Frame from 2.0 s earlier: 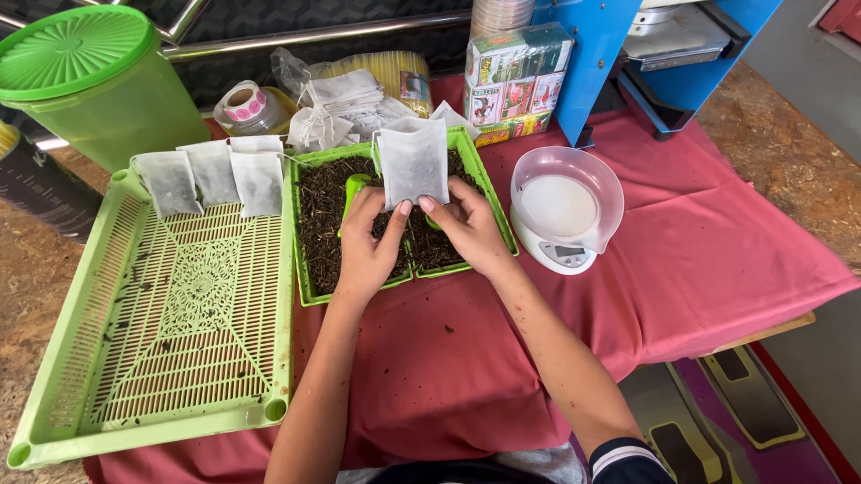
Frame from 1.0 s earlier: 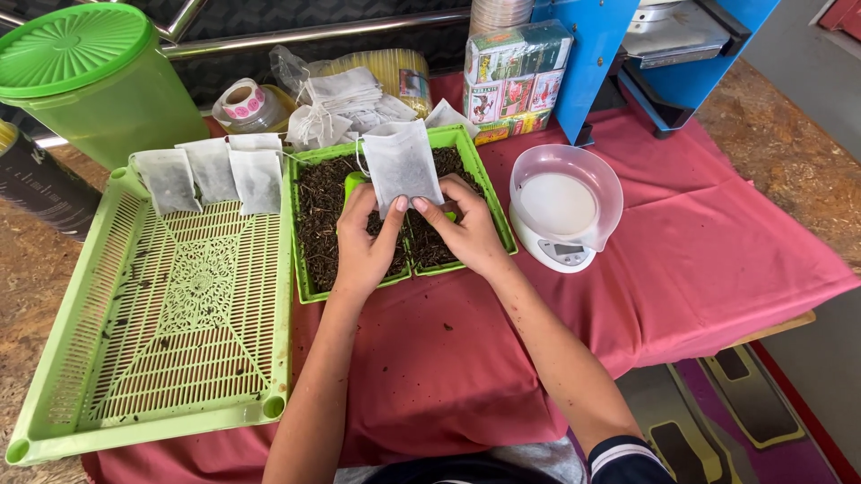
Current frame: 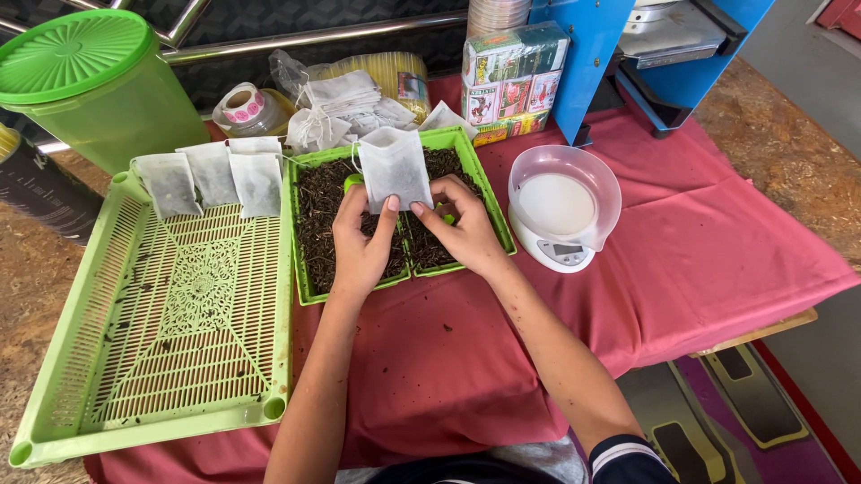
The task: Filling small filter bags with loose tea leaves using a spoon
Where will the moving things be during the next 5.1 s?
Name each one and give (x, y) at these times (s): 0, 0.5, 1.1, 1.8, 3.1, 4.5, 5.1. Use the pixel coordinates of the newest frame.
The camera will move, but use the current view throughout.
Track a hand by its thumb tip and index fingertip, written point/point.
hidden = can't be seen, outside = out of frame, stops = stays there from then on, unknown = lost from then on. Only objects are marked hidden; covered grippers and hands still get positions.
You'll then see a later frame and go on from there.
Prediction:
white filter bag with tea leaves: (394, 169) (395, 182) (404, 194) (403, 185) (404, 197) (403, 191) (399, 190)

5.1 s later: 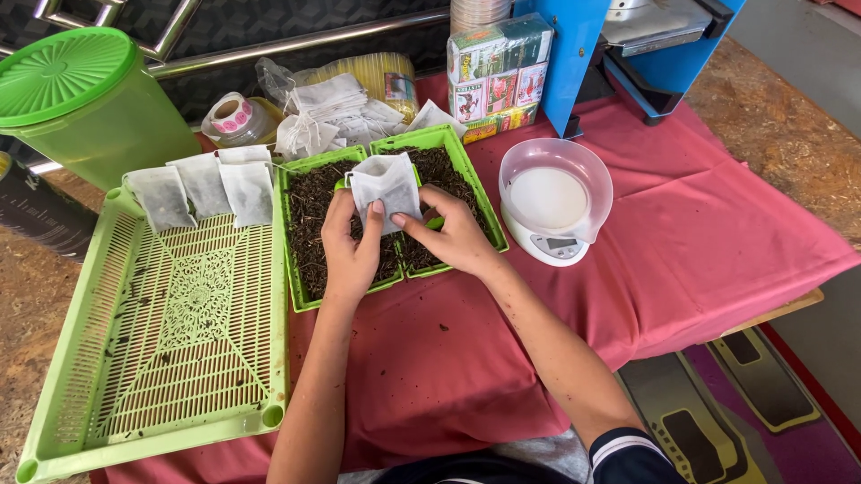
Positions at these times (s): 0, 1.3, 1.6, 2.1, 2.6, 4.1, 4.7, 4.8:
white filter bag with tea leaves: (385, 192) (383, 162) (387, 157) (390, 159) (387, 164) (399, 171) (368, 190) (367, 191)
left hand: (373, 203)/(376, 201) (385, 199)/(385, 215) (385, 201)/(387, 204) (374, 198)/(374, 187) (369, 196)/(372, 191) (392, 207)/(376, 182) (371, 203)/(378, 206) (369, 203)/(376, 207)
right hand: (397, 218)/(397, 209) (413, 198)/(405, 198) (417, 194)/(407, 189) (414, 192)/(414, 187) (411, 194)/(411, 189) (421, 193)/(414, 182) (407, 210)/(406, 199) (405, 213)/(406, 202)

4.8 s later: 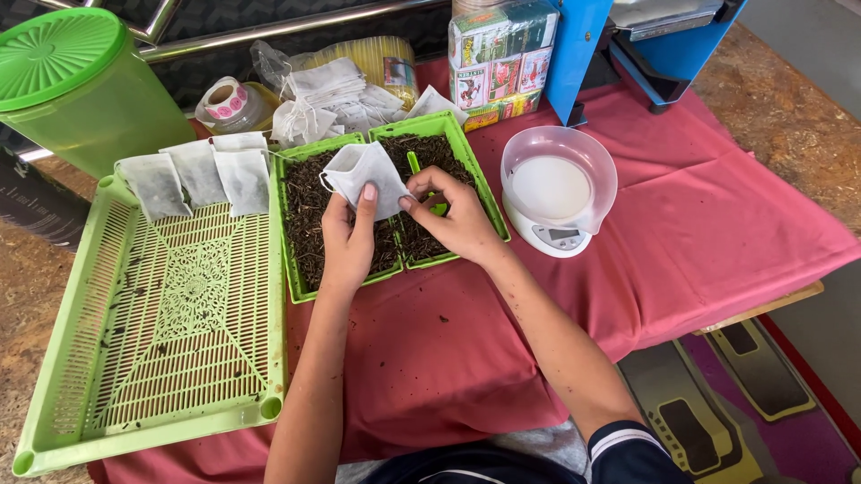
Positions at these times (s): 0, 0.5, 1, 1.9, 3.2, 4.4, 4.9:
white filter bag with tea leaves: (366, 180) (339, 167) (364, 190) (354, 173) (369, 174) (377, 171) (377, 166)
green plastic spoon: (428, 194) (428, 194) (425, 199) (433, 171) (440, 187) (429, 172) (429, 172)
left hand: (367, 192)/(375, 197) (360, 185)/(331, 170) (362, 191)/(346, 168) (338, 188)/(346, 170) (379, 192)/(364, 184) (378, 191)/(366, 182) (365, 184)/(374, 176)
right hand: (405, 203)/(406, 191) (429, 180)/(426, 174) (408, 177)/(426, 169) (437, 171)/(435, 159) (455, 153)/(464, 135) (440, 155)/(430, 141) (411, 195)/(410, 192)

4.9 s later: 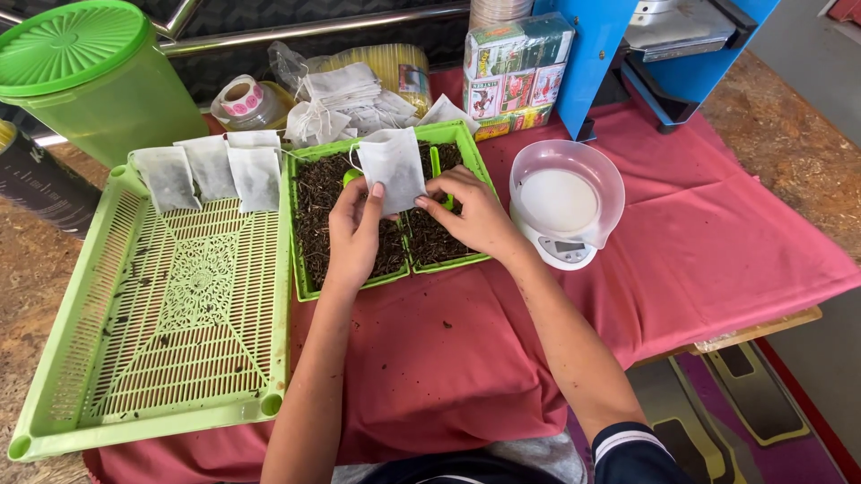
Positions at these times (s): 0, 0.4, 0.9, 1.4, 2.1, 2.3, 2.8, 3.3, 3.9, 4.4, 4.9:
white filter bag with tea leaves: (391, 169) (401, 174) (388, 175) (372, 172) (394, 169) (403, 162) (410, 166) (268, 156) (196, 168) (214, 176) (207, 178)
left hand: (379, 187)/(388, 180) (400, 199)/(390, 183) (398, 203)/(379, 187) (381, 190)/(374, 170) (398, 191)/(390, 167) (391, 192)/(385, 184) (397, 194)/(393, 194) (260, 195)/(252, 209) (191, 191)/(192, 187) (201, 189)/(189, 182) (270, 90)/(272, 76)
right hand: (423, 200)/(422, 197) (419, 203)/(426, 199) (578, 337)/(579, 313) (555, 336)/(564, 311) (422, 196)/(419, 193) (427, 192)/(427, 189) (428, 192)/(426, 186) (300, 171)/(300, 137) (210, 169)/(220, 171) (363, 55)/(361, 55) (353, 95)/(347, 83)

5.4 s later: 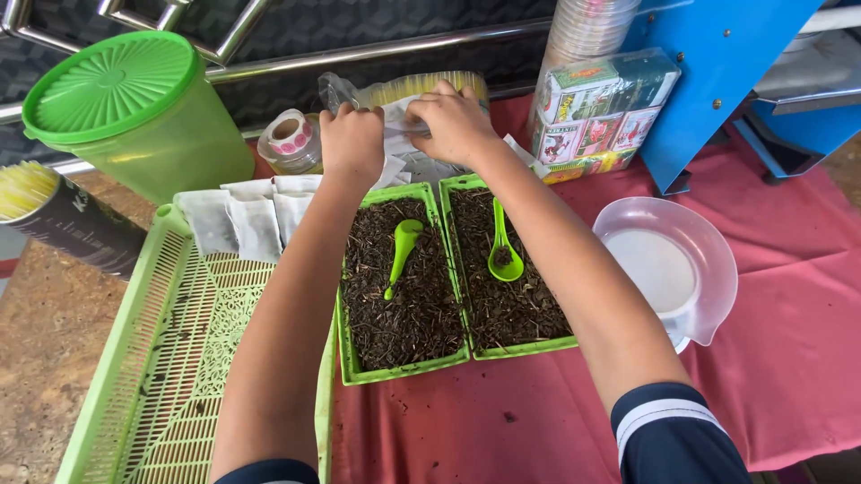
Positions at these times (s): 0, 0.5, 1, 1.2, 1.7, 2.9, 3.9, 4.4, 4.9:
empty white filter bag: (400, 124) (392, 64) (473, 192) (466, 217) (470, 254) (450, 260) (460, 253) (457, 258) (452, 258)
left hand: (364, 140)/(374, 131) (375, 13)/(375, 25) (503, 207)/(488, 214) (474, 241)/(485, 232) (473, 272)/(466, 255) (461, 284)/(447, 281) (476, 290)/(465, 285) (470, 286)/(471, 278) (469, 290)/(462, 281)
right hand: (405, 142)/(408, 127) (421, 85)/(407, 83) (488, 195)/(478, 192) (484, 234)/(482, 218) (487, 275)/(487, 260) (479, 311)/(462, 268) (484, 283)/(473, 258) (485, 286)/(472, 264) (474, 302)/(467, 258)

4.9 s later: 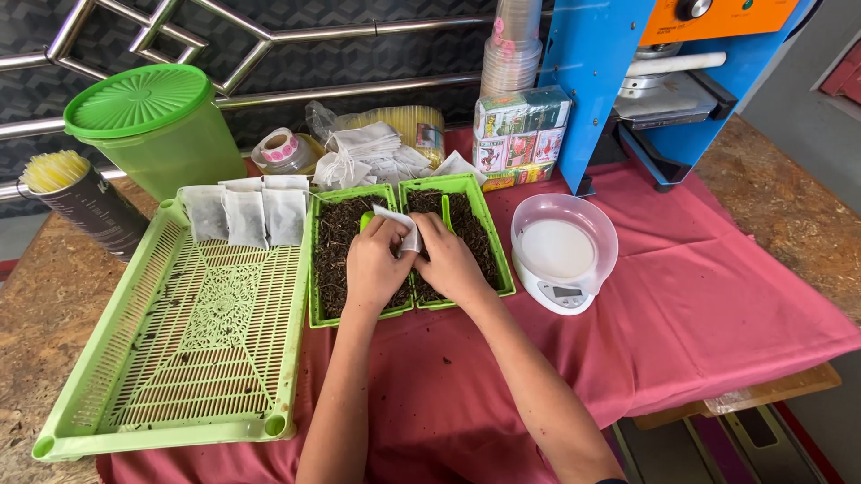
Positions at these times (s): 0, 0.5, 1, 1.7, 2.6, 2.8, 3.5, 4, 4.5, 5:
empty white filter bag: (401, 227) (397, 220) (404, 223) (421, 219) (414, 225) (415, 232) (423, 228) (410, 232) (413, 226) (402, 223)
left hand: (411, 246)/(405, 238) (404, 239)/(396, 227) (406, 246)/(395, 230) (423, 240)/(428, 238) (404, 230)/(407, 227) (407, 236)/(405, 232) (395, 226)/(396, 223) (420, 237)/(411, 213) (396, 226)/(402, 219) (381, 215)/(391, 206)
right hand: (414, 254)/(408, 218) (424, 237)/(415, 223) (423, 235)/(412, 226) (437, 230)/(425, 228) (424, 245)/(425, 227) (422, 254)/(423, 234) (440, 221)/(435, 217) (422, 228)/(423, 222) (417, 242)/(419, 214) (412, 234)/(411, 225)

